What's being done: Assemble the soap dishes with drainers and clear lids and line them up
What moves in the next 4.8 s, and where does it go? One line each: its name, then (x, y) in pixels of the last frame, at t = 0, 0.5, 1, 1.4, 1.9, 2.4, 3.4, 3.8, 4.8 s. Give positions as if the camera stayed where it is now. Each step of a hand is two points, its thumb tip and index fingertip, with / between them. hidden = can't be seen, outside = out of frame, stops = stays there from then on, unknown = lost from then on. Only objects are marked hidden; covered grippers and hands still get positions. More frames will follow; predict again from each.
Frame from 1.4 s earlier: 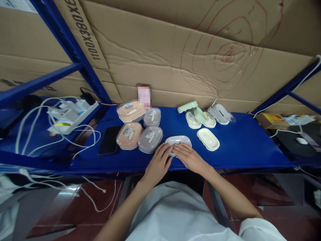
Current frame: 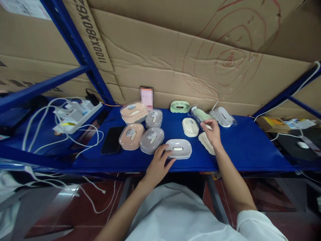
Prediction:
lavender-grey soap dish: (179, 149) (180, 149) (179, 149) (178, 148) (177, 147) (178, 147) (177, 143) (176, 140) (170, 119)
clear lid with sticker: (200, 117) (180, 143) (179, 145) (179, 145) (178, 144) (178, 145) (177, 141) (176, 137) (170, 117)
left hand: (173, 159)/(173, 153) (173, 159)/(175, 146) (171, 158)/(173, 146) (171, 157)/(174, 147) (174, 158)/(177, 149) (172, 158)/(178, 153) (173, 154)/(176, 147) (173, 156)/(179, 147) (173, 158)/(178, 152)
right hand: (201, 124)/(205, 123) (188, 156)/(187, 143) (189, 157)/(184, 146) (188, 158)/(182, 148) (187, 157)/(182, 146) (190, 156)/(183, 149) (186, 153)/(182, 142) (188, 144)/(183, 136) (185, 112)/(184, 108)

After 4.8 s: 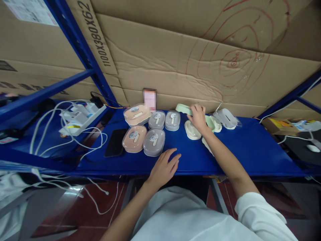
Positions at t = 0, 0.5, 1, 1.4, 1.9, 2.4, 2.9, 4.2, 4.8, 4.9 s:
green soap dish: (185, 109) (185, 150) (185, 148) (195, 151) (187, 153) (184, 152) stops
cream drainer tray: (207, 145) (216, 145) (195, 157) (194, 161) (188, 163) (185, 160) (184, 161) (183, 161) hidden hidden
clear lid with sticker: (199, 112) (199, 112) (199, 112) (199, 112) (199, 112) (196, 111) (195, 112) (191, 130) (181, 147) (182, 148)
left hand: (176, 161)/(181, 155) (178, 162)/(182, 158) (176, 160)/(180, 155) (187, 160)/(191, 156) (180, 164)/(181, 159) (175, 162)/(178, 158) (175, 162)/(178, 158) (175, 162)/(178, 155) (175, 161)/(176, 150) (175, 161)/(176, 150)
right hand: (188, 114)/(188, 110) (199, 158)/(198, 146) (197, 165)/(197, 158) (199, 165)/(197, 155) (202, 143)/(197, 136) (203, 113)/(202, 109) (203, 110)/(201, 107) (192, 133)/(188, 126) (187, 162)/(187, 149) (188, 163)/(187, 149)

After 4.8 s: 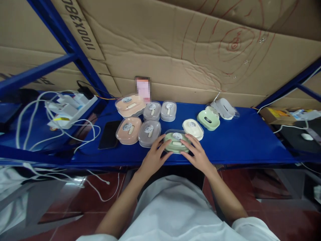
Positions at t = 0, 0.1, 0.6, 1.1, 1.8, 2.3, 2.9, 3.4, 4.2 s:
green soap dish: (177, 143) (177, 143) (177, 143) (178, 144) (162, 105) (156, 109) (152, 108) stops
clear lid with sticker: (177, 138) (177, 139) (177, 140) (178, 140) (162, 103) (155, 106) (152, 104) stops
green soap dish: (208, 119) (208, 119) (208, 119) (208, 119) (208, 119) (208, 119) (208, 119) (208, 119) (200, 125)
cream drainer tray: (193, 129) (193, 129) (193, 129) (193, 129) (193, 129) (193, 129) (193, 129) (182, 137) (179, 143)
clear lid with sticker: (193, 127) (193, 127) (193, 127) (193, 127) (193, 127) (193, 127) (193, 127) (180, 135) (176, 140)
right hand: (183, 152)/(182, 139) (184, 154)/(182, 140) (185, 155)/(181, 144) (184, 155)/(183, 140) (161, 113)/(167, 101) (161, 117)/(162, 105) (165, 121)/(165, 111) (195, 141)/(189, 132) (204, 134)/(199, 130)

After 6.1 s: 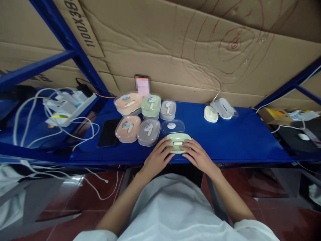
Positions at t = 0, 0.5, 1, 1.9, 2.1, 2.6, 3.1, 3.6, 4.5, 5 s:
green soap dish: (178, 143) (179, 146) (180, 146) (179, 144) (179, 138) (169, 132) stops
clear lid with sticker: (173, 127) (174, 128) (191, 137) (179, 141) (179, 135) (169, 129) stops
cream drainer tray: (211, 114) (211, 114) (211, 114) (211, 114) (211, 114) (211, 114) (191, 143) (193, 152) (190, 156) (188, 157)
lavender-grey soap dish: (225, 108) (225, 108) (225, 108) (225, 108) (225, 108) (225, 108) (225, 108) (225, 108) (191, 145) (191, 147)
left hand: (173, 154)/(176, 149) (172, 156)/(175, 152) (172, 156)/(174, 145) (171, 153)/(172, 149) (169, 154)/(172, 149) (169, 155)/(173, 153) (177, 157)/(183, 151) (186, 166)/(185, 155) (181, 158)/(185, 149) (181, 159)/(184, 154)
right hand: (185, 156)/(179, 149) (187, 133)/(180, 128) (198, 148)/(197, 138) (186, 156)/(184, 145) (185, 151)/(187, 135) (198, 122)/(199, 114) (207, 128)/(205, 126) (207, 124)/(211, 115) (199, 155)/(194, 150) (194, 159)/(190, 152)

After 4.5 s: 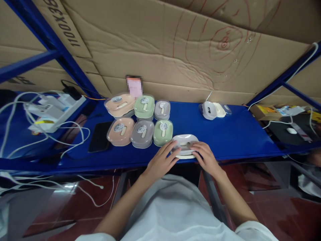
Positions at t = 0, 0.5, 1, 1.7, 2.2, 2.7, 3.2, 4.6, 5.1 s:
lavender-grey soap dish: (185, 145) (185, 147) (185, 146) (184, 146) (183, 147) (185, 146) (186, 119) (179, 118) (179, 118)
clear lid with sticker: (226, 109) (226, 109) (228, 110) (198, 134) (184, 143) (186, 143) (186, 116) (179, 115) (179, 115)
lavender-grey soap dish: (209, 110) (209, 110) (209, 110) (209, 110) (209, 110) (209, 110) (209, 110) (191, 143) (192, 141)
clear lid with sticker: hidden hidden hidden hidden hidden hidden hidden (204, 110) (208, 124)
left hand: (177, 159)/(180, 149) (177, 159)/(180, 155) (177, 158)/(181, 154) (177, 158)/(178, 151) (178, 157)/(178, 148) (176, 157)/(179, 150) (175, 157)/(179, 150) (177, 160)/(186, 151) (184, 152)/(190, 148)
right hand: (194, 154)/(189, 149) (190, 158)/(186, 152) (224, 110)/(231, 106) (201, 146)/(203, 133) (193, 156)/(187, 147) (191, 157)/(187, 145) (186, 123)/(187, 117) (202, 122)/(203, 115) (211, 133)/(209, 126)

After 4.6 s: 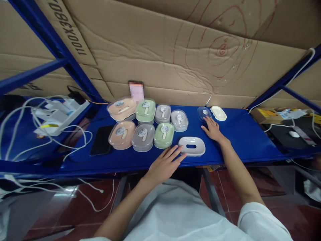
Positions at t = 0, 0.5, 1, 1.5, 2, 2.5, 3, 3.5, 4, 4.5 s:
cream drainer tray: (219, 113) (219, 113) (219, 113) (219, 112) (220, 110) (192, 153) (187, 155) (189, 156) (189, 160) (190, 159)
clear lid with sticker: (204, 113) (208, 127) (207, 133) (215, 124) (215, 124) (215, 124) (215, 124) (211, 130) (204, 134) (199, 134)
left hand: (177, 163)/(186, 154) (184, 155)/(191, 151) (182, 159)/(188, 155) (181, 160)/(185, 155) (180, 160)/(185, 155) (184, 152)/(188, 148) (182, 158)/(186, 153) stops
right hand: (202, 125)/(203, 118) (212, 136)/(209, 129) (213, 138)/(209, 134) (219, 116)/(222, 114) (222, 119)/(221, 117) (204, 150)/(205, 142) (196, 156)/(190, 148) (210, 141)/(212, 132) (208, 141)/(207, 134) (203, 143)/(204, 135)

